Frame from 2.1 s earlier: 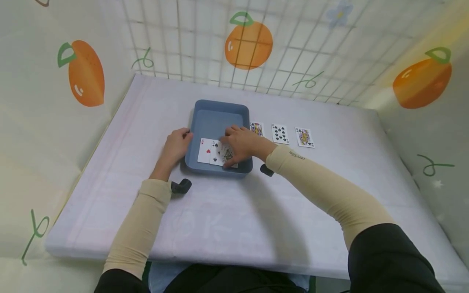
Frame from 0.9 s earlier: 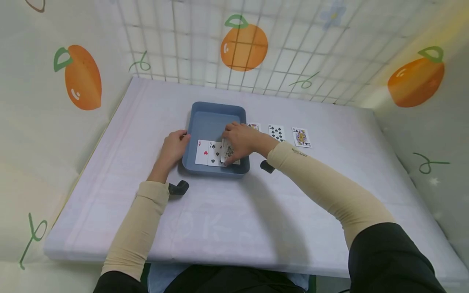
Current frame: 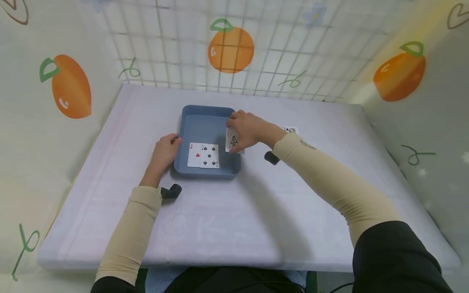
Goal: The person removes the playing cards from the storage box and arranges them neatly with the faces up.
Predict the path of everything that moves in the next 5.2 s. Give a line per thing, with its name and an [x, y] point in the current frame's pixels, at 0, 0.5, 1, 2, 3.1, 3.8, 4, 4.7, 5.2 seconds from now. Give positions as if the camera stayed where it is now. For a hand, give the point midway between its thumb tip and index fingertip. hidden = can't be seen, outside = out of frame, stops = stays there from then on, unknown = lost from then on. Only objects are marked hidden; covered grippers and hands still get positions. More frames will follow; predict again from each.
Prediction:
joker playing card: [234, 141] [246, 141] [252, 146] [251, 158] [248, 159] stops
right hand: [244, 140] [256, 142] [264, 146] [261, 159] [260, 155] [258, 144] [254, 144] [236, 146] [223, 151]

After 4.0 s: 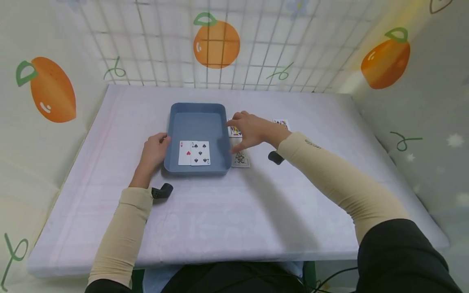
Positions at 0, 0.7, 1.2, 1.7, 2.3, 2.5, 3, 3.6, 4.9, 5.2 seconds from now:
five of spades card: [201, 153] [201, 153] [201, 153] [198, 151] [198, 151] [198, 151] [203, 149] [216, 143] [257, 146] [261, 146]
right hand: [243, 139] [225, 142] [212, 147] [207, 150] [208, 151] [209, 151] [213, 148] [227, 144] [266, 147] [270, 148]

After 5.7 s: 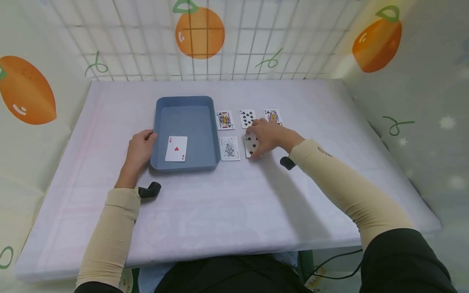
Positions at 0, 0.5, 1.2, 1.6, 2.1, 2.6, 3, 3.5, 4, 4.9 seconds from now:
right hand: [262, 147] [261, 148] [262, 139] [257, 133] [246, 130] [231, 129] [223, 130] [210, 135] [197, 138] [185, 143]

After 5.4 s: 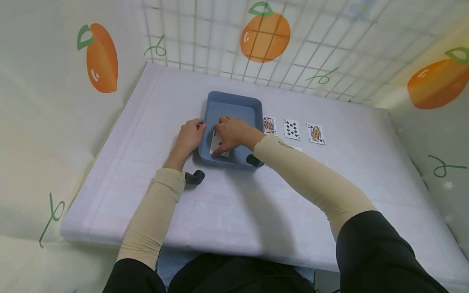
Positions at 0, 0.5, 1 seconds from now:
ace of hearts card: [220, 143] [231, 137] [252, 135]
right hand: [230, 143] [243, 138] [263, 137]

